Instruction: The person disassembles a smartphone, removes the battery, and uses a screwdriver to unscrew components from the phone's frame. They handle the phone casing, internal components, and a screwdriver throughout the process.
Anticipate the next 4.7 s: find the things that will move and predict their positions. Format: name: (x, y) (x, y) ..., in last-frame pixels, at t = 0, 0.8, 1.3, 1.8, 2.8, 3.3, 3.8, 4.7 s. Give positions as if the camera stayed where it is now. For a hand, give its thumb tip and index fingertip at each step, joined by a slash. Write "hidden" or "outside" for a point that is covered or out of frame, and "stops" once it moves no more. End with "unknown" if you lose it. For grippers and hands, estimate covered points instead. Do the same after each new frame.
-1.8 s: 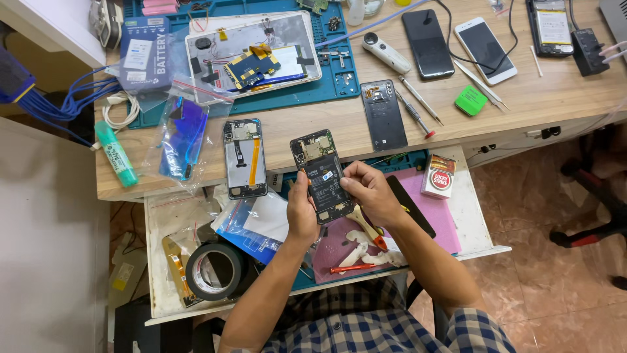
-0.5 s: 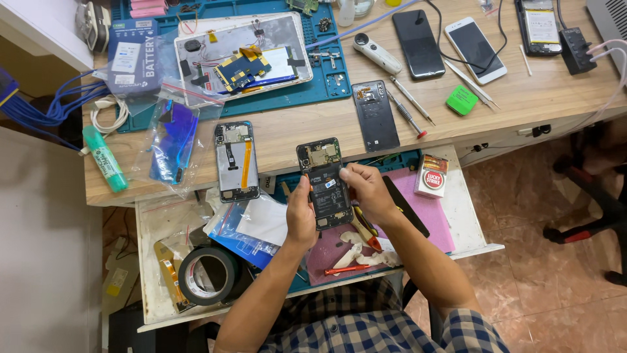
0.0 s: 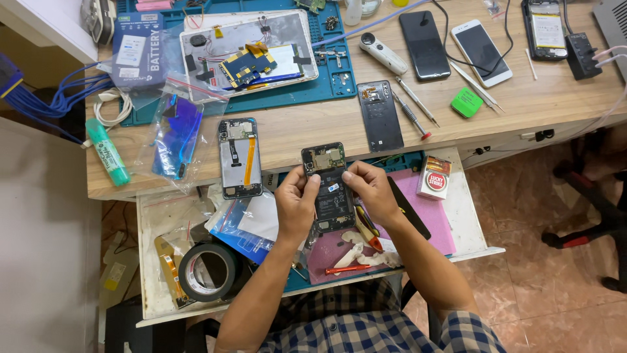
opened black phone with battery: (328, 187) (335, 196) (333, 196) (331, 193) (332, 188) (336, 185) (347, 169) (343, 169)
left hand: (318, 175)/(321, 168) (325, 181)/(329, 179) (323, 182)/(327, 180) (320, 178)/(324, 174) (321, 181)/(321, 178) (321, 181)/(326, 167) (325, 185)/(334, 174) (334, 187)/(333, 177)
right hand: (342, 174)/(342, 186) (336, 174)/(341, 178) (339, 174)/(342, 181) (342, 177)/(345, 181) (342, 174)/(344, 177) (346, 166)/(347, 169) (363, 153)/(362, 156) (346, 168)/(350, 152)

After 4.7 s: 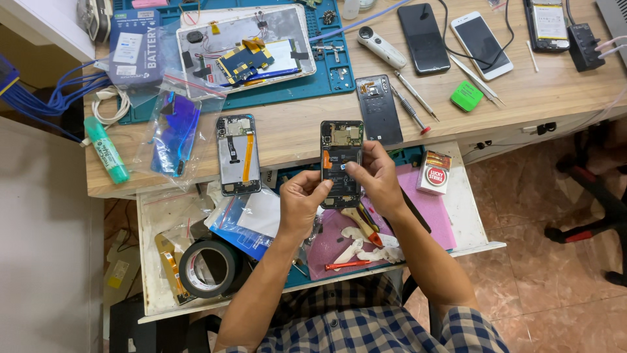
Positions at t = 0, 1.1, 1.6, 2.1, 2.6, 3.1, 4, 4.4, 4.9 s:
opened black phone with battery: (342, 164) (346, 162) (345, 162) (341, 159) (323, 147) (310, 150) stops
left hand: (333, 182)/(332, 172) (335, 186)/(338, 169) (339, 190)/(337, 170) (331, 180)/(334, 167) (325, 176)/(321, 161) (323, 174)/(311, 166) (321, 172)/(309, 159) (322, 174)/(313, 162) (328, 177)/(315, 163)
right hand: (345, 162)/(349, 147) (339, 175)/(351, 133) (339, 175)/(351, 135) (340, 169)/(351, 128) (343, 170)/(343, 157) (328, 182)/(327, 168) (328, 178)/(328, 176) (331, 177)/(334, 176) (336, 178)/(338, 170)

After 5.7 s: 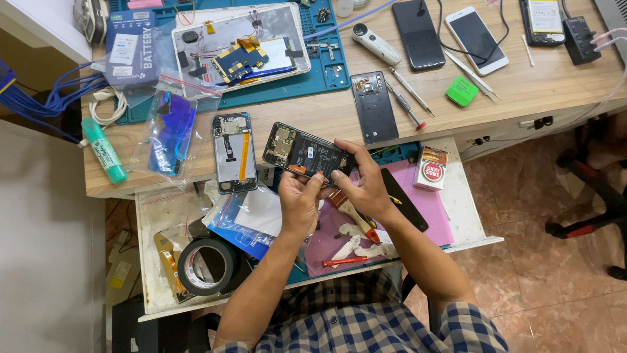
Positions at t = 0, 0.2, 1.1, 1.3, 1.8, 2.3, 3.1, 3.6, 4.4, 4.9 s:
left hand: (322, 173)/(310, 165) (322, 172)/(309, 165) (323, 172)/(310, 168) (322, 172)/(308, 167) (322, 173)/(312, 170) (320, 172)/(311, 168) (299, 161)/(301, 163) (296, 158)/(300, 159) (302, 166)/(303, 160) (305, 165)/(307, 162)
right hand: (333, 172)/(337, 140) (327, 178)/(336, 139) (328, 180)/(336, 141) (328, 179)/(336, 140) (334, 172)/(336, 141) (326, 179)/(333, 140) (324, 184)/(337, 151) (320, 184)/(326, 147) (323, 180)/(328, 145) (309, 193)/(314, 150)

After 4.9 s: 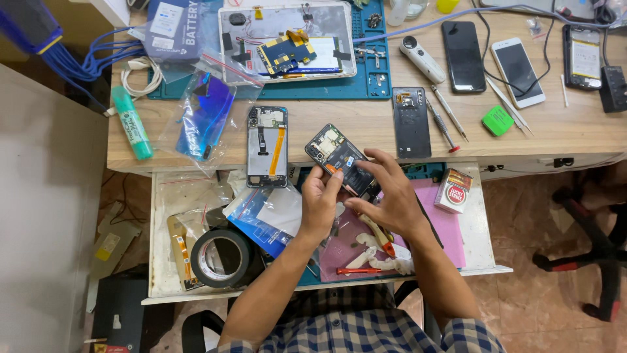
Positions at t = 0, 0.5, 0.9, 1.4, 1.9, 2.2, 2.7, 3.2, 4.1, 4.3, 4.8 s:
opened black phone with battery: (345, 164) (351, 151) (339, 132) stops
zip bag with blue phone back cover: (208, 113) (208, 113) (208, 113) (208, 113) (211, 108) (213, 112) (222, 122) (255, 148) (279, 168) stops
left hand: (340, 172)/(341, 169) (355, 178)/(352, 161) (338, 249)/(330, 204) (220, 170)/(193, 146) (238, 156)/(181, 103) (220, 146)/(170, 100) (219, 165)/(166, 113) (216, 171)/(250, 146) (241, 183)/(282, 171) (241, 183)/(284, 174) (223, 169)/(281, 167)
right hand: (343, 202)/(355, 159) (359, 182)/(355, 145) (346, 161)/(342, 132) (341, 158)/(335, 130) (342, 156)/(341, 121) (325, 165)/(314, 134) (310, 179)/(295, 151) (325, 159)/(316, 133) (331, 121)/(313, 112) (320, 129)/(317, 123) (314, 117)/(303, 111)

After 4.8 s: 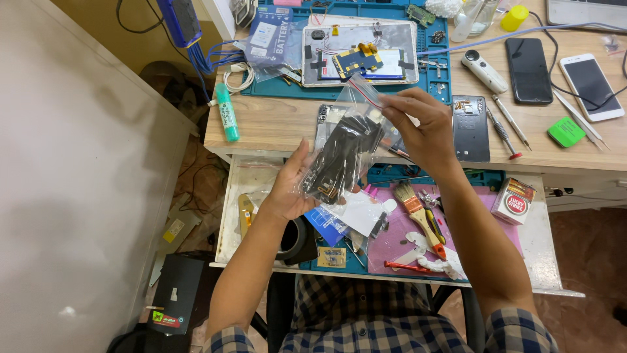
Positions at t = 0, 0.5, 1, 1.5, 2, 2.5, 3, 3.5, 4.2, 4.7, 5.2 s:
opened black phone with battery: (394, 140) (394, 140) (394, 140) (394, 140) (394, 140) (394, 140) (401, 135) (410, 136) stops
zip bag with blue phone back cover: (344, 153) (292, 126) (267, 108) (278, 109) (276, 118) stops
phone frame with orange flex cable: (326, 129) (326, 129) (326, 129) (326, 129) (326, 129) (326, 129) (326, 129) (326, 129) (338, 134) (353, 136) (354, 134)
precision screwdriver with red cap: (502, 132) (502, 132) (502, 132) (502, 132) (507, 121) (497, 128) (519, 127) (504, 125) (442, 140) (401, 129) (400, 125)
left hand: (304, 144)/(349, 150) (276, 141)/(293, 130) (280, 124)/(260, 107) (305, 129)/(277, 105) (351, 128)/(335, 112) (406, 160)/(391, 134) (430, 174)/(417, 146) (405, 175)/(419, 143) (357, 142)/(339, 114) (372, 149)/(363, 126) (372, 145)/(368, 126)
right hand: (387, 103)/(378, 98) (428, 102)/(428, 83) (444, 131)/(446, 120) (495, 126)/(493, 121) (507, 126)/(508, 122) (500, 131)/(506, 119) (517, 126)/(524, 112) (503, 121)/(510, 106) (439, 134)/(438, 126) (400, 120)/(401, 116) (394, 117)/(395, 114)

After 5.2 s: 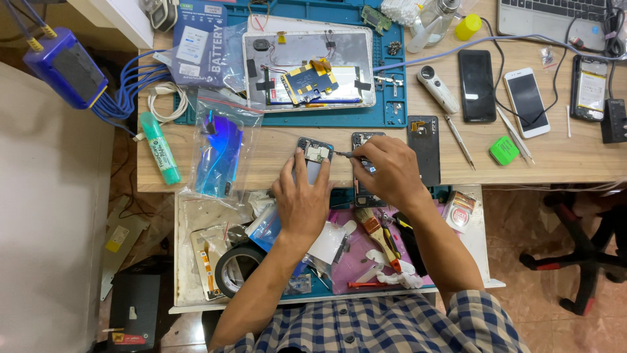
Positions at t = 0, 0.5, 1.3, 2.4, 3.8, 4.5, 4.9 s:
precision screwdriver with red cap: (359, 159) (357, 159) hidden (341, 149) (344, 147) (352, 149) (362, 156)
left hand: (331, 182)/(326, 162) (330, 182)/(326, 163) (330, 182)/(326, 162) (330, 183)/(326, 163) (328, 184)/(299, 149) (324, 184)/(298, 151) (316, 173)/(316, 166)
right hand: (353, 156)/(354, 154) (352, 157)/(352, 157) (332, 156)/(321, 145) (346, 152)/(330, 133) (345, 152)/(335, 132) (352, 151)/(347, 143) (360, 160)/(359, 153)

